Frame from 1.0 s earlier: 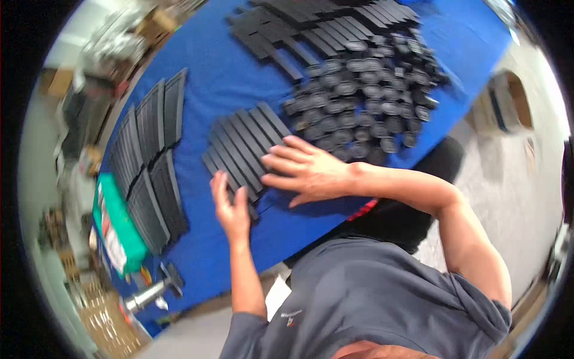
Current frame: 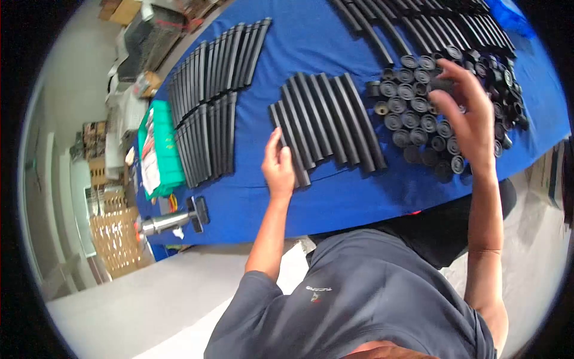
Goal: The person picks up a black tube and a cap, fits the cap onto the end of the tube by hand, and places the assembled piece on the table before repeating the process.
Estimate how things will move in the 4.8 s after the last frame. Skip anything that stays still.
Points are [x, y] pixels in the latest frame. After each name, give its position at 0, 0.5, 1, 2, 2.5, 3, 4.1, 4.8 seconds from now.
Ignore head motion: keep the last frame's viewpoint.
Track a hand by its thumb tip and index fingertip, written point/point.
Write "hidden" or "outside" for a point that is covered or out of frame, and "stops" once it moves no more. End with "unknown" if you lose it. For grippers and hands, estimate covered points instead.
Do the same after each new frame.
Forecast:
black tube: [283, 145] [277, 151] [262, 150] [323, 186] [343, 209] [349, 205] [352, 218] [348, 215]
round black cap: [441, 88] [391, 146] [350, 187] stops
left hand: [285, 148]/[278, 132] [281, 153]/[264, 138] [266, 153]/[254, 135] [291, 187]/[307, 168] [316, 203]/[339, 204] [342, 214]/[337, 192] [340, 235]/[345, 215] [336, 234]/[348, 225]
right hand: [432, 95]/[439, 64] [353, 196]/[344, 185] [354, 206]/[343, 171] [370, 231]/[352, 184] [361, 227]/[347, 197] [365, 219]/[351, 196] [366, 231]/[350, 212] [370, 219]/[365, 202]

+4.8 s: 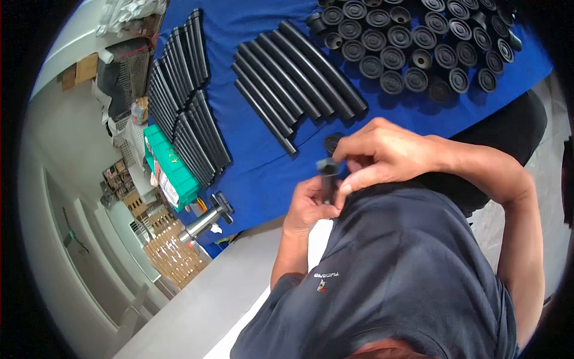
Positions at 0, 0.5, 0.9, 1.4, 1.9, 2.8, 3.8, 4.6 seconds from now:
black tube: [328, 182] [300, 178] [312, 178] [275, 177] [247, 172] [273, 158] [304, 164] [283, 143]
round black cap: [334, 144] [334, 144] [334, 144] [334, 144] [336, 138] [343, 127] [360, 145] [365, 115]
left hand: [321, 206]/[338, 190] [275, 181]/[287, 164] [300, 186]/[309, 160] [272, 184]/[277, 164] [257, 176]/[252, 154] [303, 150]/[290, 133] [311, 178]/[292, 178] [278, 142]/[289, 122]
right hand: [348, 185]/[340, 164] [350, 168]/[320, 152] [344, 185]/[312, 165] [343, 146]/[324, 114] [351, 157]/[335, 144] [344, 148]/[325, 117] [347, 165]/[340, 145] [342, 143]/[335, 119]

